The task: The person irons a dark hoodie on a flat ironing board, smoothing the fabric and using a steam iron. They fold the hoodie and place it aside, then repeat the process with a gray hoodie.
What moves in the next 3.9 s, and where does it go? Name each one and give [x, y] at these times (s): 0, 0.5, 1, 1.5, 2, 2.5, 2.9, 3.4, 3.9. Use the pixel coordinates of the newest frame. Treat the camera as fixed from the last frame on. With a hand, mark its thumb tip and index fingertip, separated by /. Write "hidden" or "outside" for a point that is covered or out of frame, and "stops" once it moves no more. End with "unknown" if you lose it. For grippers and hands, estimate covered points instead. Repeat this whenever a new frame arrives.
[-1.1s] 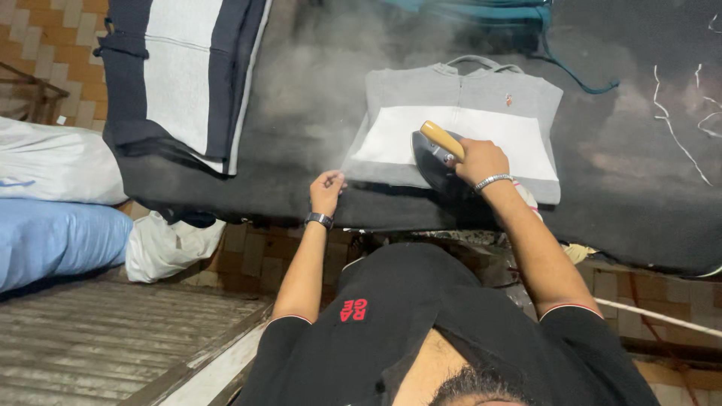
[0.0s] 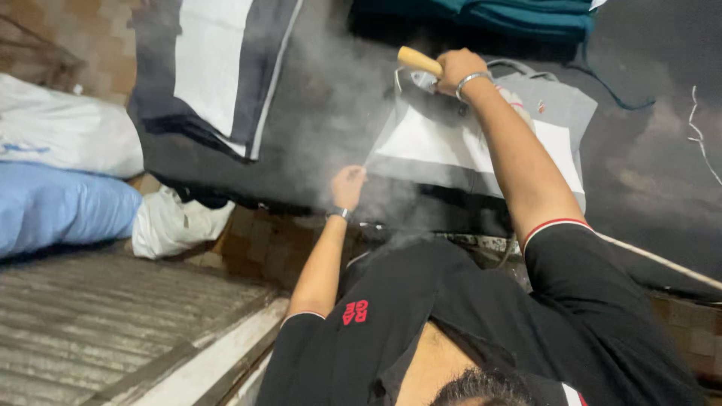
steam iron with wooden handle: [431, 81] [423, 79] [419, 110] [385, 175] [452, 168] [459, 191] [505, 140] [518, 86] [494, 203]
left hand: [364, 171]/[362, 170] [358, 168]/[358, 168] [360, 171]/[359, 173] [328, 168]/[326, 169] [319, 196]/[315, 196] [386, 169]/[383, 168] [400, 191]/[397, 190] [379, 212]/[377, 211] [400, 183]/[397, 183]
right hand: [437, 87]/[440, 72] [424, 79]/[428, 62] [423, 114]/[430, 98] [393, 191]/[390, 184] [462, 180]/[465, 168] [466, 202]/[469, 192] [507, 140]/[511, 126] [518, 85]/[528, 69] [512, 211]/[509, 199]

